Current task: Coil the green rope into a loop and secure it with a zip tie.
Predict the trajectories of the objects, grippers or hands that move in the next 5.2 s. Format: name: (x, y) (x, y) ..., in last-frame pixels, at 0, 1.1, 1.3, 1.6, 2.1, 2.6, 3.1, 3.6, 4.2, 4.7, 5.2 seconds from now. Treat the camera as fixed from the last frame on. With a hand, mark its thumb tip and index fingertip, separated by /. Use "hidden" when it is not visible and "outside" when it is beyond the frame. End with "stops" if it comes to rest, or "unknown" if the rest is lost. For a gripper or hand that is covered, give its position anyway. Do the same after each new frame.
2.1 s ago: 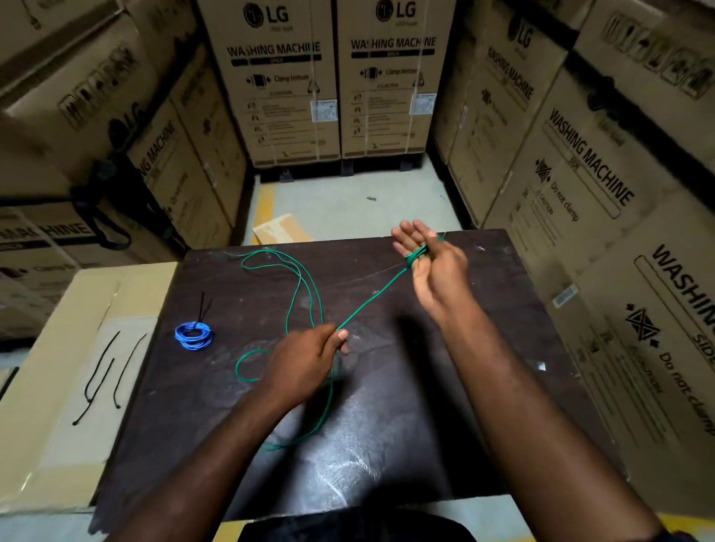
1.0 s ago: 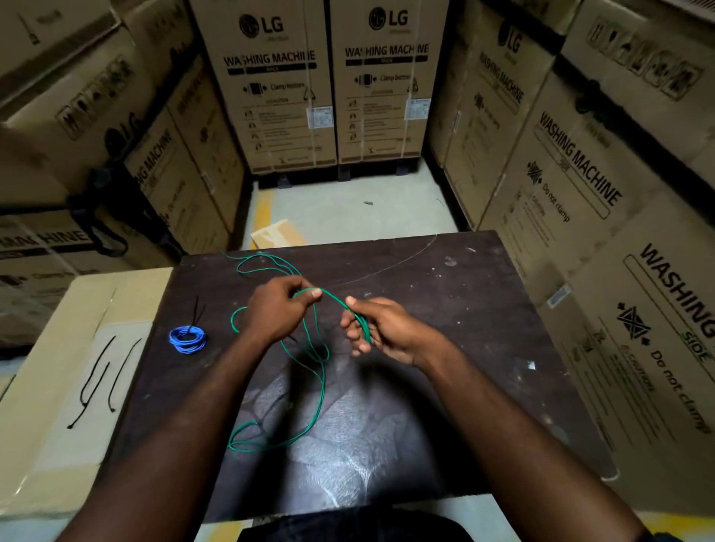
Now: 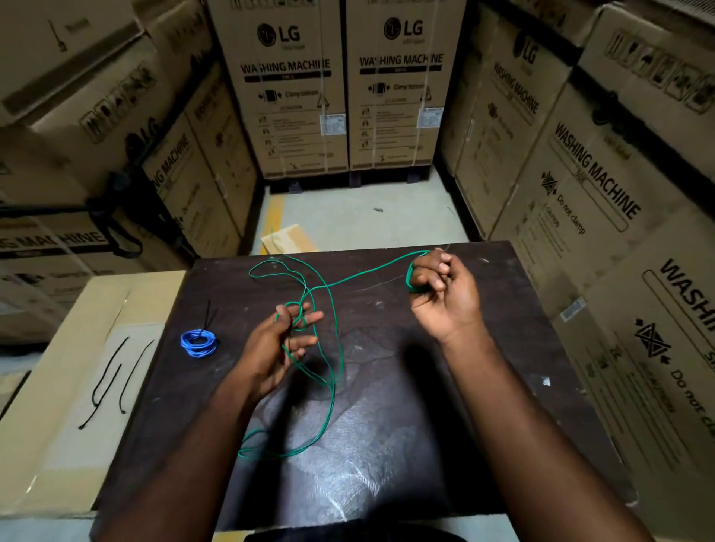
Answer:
green rope: (363, 273) (366, 292) (366, 294) (367, 299) (360, 303) (388, 296) (369, 319) (355, 333) (370, 299) (395, 292) (372, 308)
left hand: (285, 306)/(309, 309) (321, 331)/(327, 292) (344, 299)/(349, 296) (353, 306)/(357, 295) (350, 305)/(354, 320) (363, 335)/(372, 351) (353, 323)/(352, 334) (331, 305)/(325, 317) (340, 309)/(339, 331) (365, 335)/(359, 356) (359, 317)/(356, 331)
right hand: (435, 252)/(444, 258) (384, 286)/(389, 304) (375, 289)/(380, 309) (369, 293)/(376, 314) (365, 289)/(377, 314) (398, 263)/(380, 261) (363, 304)/(354, 320) (347, 320)/(364, 350) (383, 278)/(402, 306) (407, 255)/(396, 267) (371, 291)/(362, 310)

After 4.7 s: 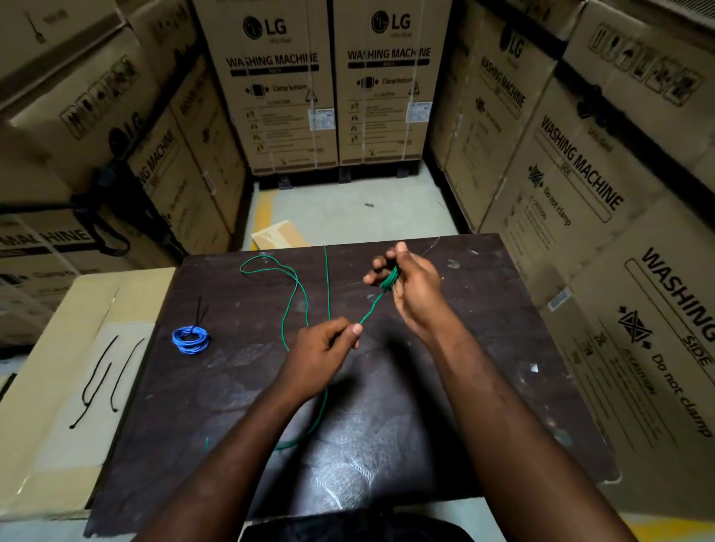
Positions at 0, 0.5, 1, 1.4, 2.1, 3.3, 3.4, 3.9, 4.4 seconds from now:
green rope: (387, 283) (364, 299) (358, 318) (371, 278) (382, 296) (367, 307) (371, 302) (378, 285) (381, 298)
left hand: (357, 326)/(351, 346) (351, 308)/(349, 322) (324, 273)/(323, 288) (342, 303)/(341, 322) (354, 324)/(349, 349) (328, 309)/(327, 333) (335, 312)/(334, 336) (347, 331)/(347, 357) (356, 338)/(358, 363)
right hand: (398, 246)/(387, 258) (362, 283)/(354, 301) (351, 297)/(356, 335) (381, 263)/(380, 286) (386, 267)/(367, 270) (360, 292)/(363, 315) (367, 279)/(363, 298) (362, 285)/(355, 263) (367, 310)/(357, 292)

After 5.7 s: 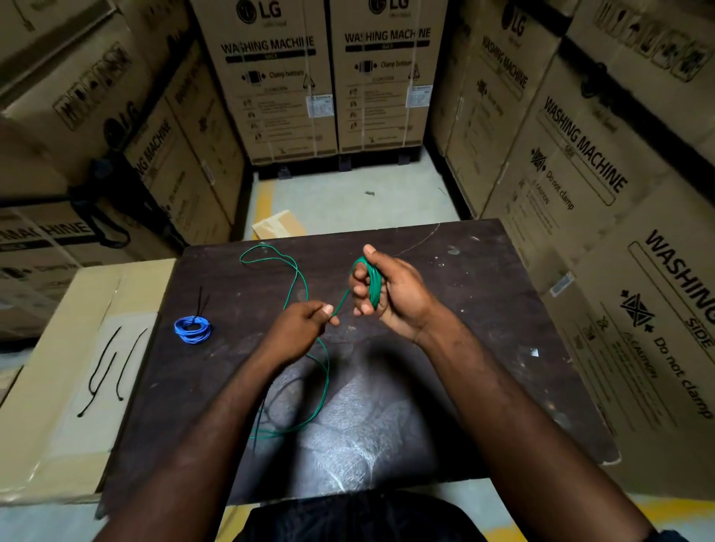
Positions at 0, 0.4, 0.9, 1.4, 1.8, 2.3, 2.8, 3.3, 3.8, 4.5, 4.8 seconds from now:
green rope: (373, 282) (372, 280) (376, 294) (372, 332) (381, 312) (388, 287) (383, 295) (360, 327) (368, 317) (363, 296) (358, 301)
left hand: (333, 305)/(336, 325) (354, 322)/(358, 343) (348, 309)/(353, 331) (332, 296)/(333, 313) (334, 313)/(337, 332) (354, 327)/(352, 348) (369, 339)/(374, 349) (333, 283)/(328, 301) (335, 309)/(337, 327) (353, 336)/(358, 338) (348, 321)/(349, 322)
right hand: (364, 246)/(357, 275) (378, 246)/(350, 259) (369, 270)/(356, 288) (350, 306)/(356, 346) (366, 288)/(378, 310) (395, 256)/(383, 260) (376, 280)/(364, 293) (351, 295)/(343, 344) (354, 286)/(354, 326) (366, 265)/(341, 272) (361, 273)/(337, 278)

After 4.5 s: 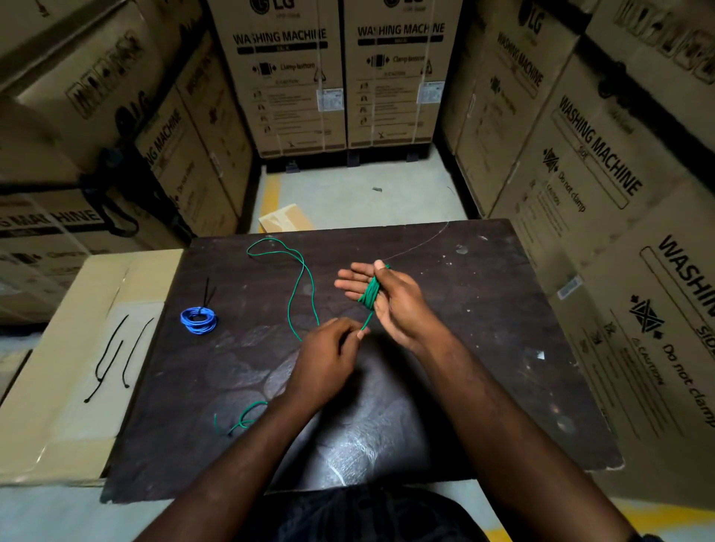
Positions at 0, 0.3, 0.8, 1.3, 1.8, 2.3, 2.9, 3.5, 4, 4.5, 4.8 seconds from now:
green rope: (371, 293) (366, 298) (361, 297) (361, 294) (359, 306) (374, 309) (382, 337) (380, 340) (363, 348) (295, 324) (262, 315)
left hand: (360, 332)/(365, 335) (356, 317)/(356, 318) (357, 304)/(349, 302) (354, 305)/(314, 269) (354, 311)/(362, 307) (316, 285)/(359, 299) (370, 327)/(366, 331) (366, 328)/(368, 338) (349, 336)/(350, 341) (283, 314)/(287, 311) (251, 307)/(251, 302)
right hand: (375, 262)/(350, 268) (369, 269)/(345, 274) (360, 279)/(336, 277) (358, 283)/(337, 278) (349, 301)/(326, 291) (365, 301)/(338, 287) (374, 337)/(346, 333) (375, 341)/(353, 337) (361, 343)/(338, 340) (300, 318)/(295, 304) (272, 310)/(267, 296)

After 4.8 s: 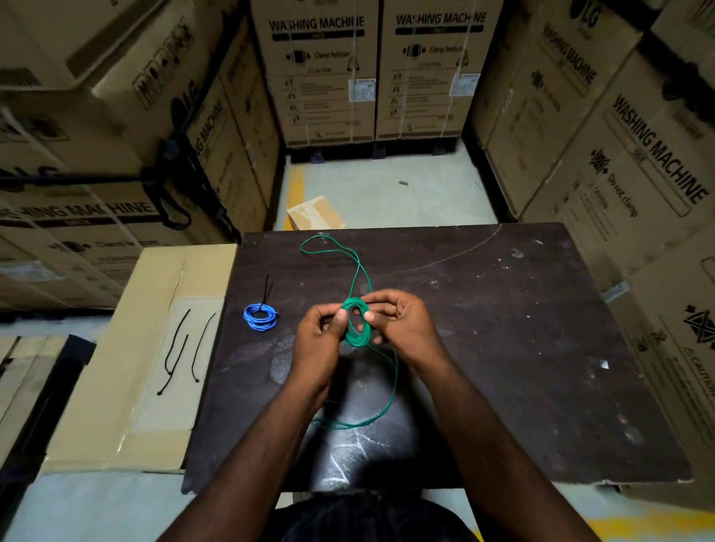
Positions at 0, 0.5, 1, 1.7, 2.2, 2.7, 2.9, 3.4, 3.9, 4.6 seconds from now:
green rope: (355, 322) (315, 320) (262, 334) (229, 348) (216, 353) (209, 354) (210, 355) (233, 342) (310, 316) (364, 292)
black zip tie: (199, 345) (199, 345) (199, 345) (199, 345) (199, 345) (199, 341) (198, 341) (227, 331) (289, 315) (364, 295)
left hand: (343, 312)/(346, 308) (301, 312)/(305, 306) (254, 324)/(255, 320) (219, 341)/(223, 336) (182, 368)/(188, 361) (191, 386)/(193, 378) (184, 386)/(192, 381) (204, 337)/(204, 335) (269, 334)/(267, 330) (349, 316)/(353, 311)
right hand: (364, 317)/(362, 303) (321, 316)/(326, 309) (270, 327)/(271, 318) (234, 340)/(236, 330) (221, 345)/(223, 338) (214, 346)/(218, 340) (213, 348)/(217, 342) (236, 335)/(239, 330) (313, 312)/(317, 306) (371, 288)/(372, 281)

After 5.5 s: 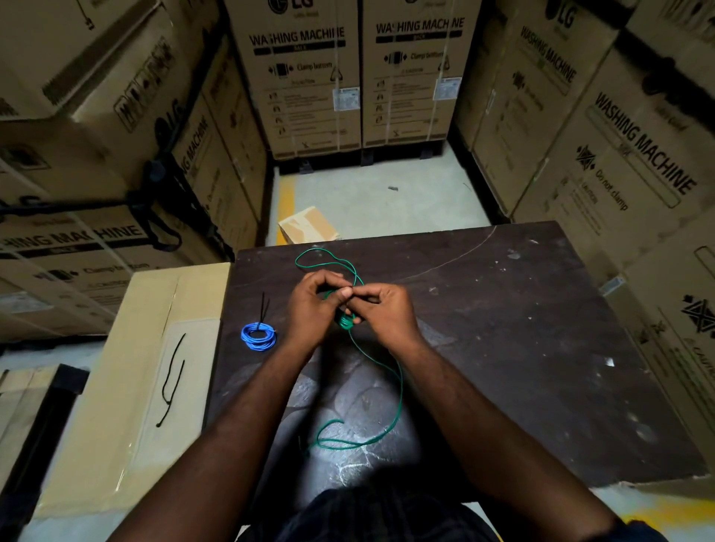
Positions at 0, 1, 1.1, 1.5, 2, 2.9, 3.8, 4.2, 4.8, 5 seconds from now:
green rope: (344, 313) (347, 333) (347, 333) (353, 340) (355, 336) (352, 336) (353, 342) (354, 344) (355, 348) (357, 350)
black zip tie: (349, 293) (332, 294) (333, 292) (337, 312) (335, 310) (338, 308) (341, 311) (341, 314) (341, 317) (344, 318)
left hand: (346, 292)/(345, 287) (333, 304)/(347, 297) (333, 302)/(347, 293) (331, 299)/(345, 292) (333, 305)/(343, 304) (334, 304)/(344, 304) (337, 308)/(344, 297) (334, 307)/(341, 308) (329, 313)/(338, 312) (332, 314)/(342, 312)
right hand: (345, 297)/(342, 292) (347, 319)/(346, 315) (348, 317)/(345, 315) (343, 316)/(343, 318) (347, 313)/(347, 315) (343, 312)/(342, 314) (340, 316)/(340, 320) (345, 318)/(343, 324) (346, 320)/(345, 326) (348, 324)/(345, 328)

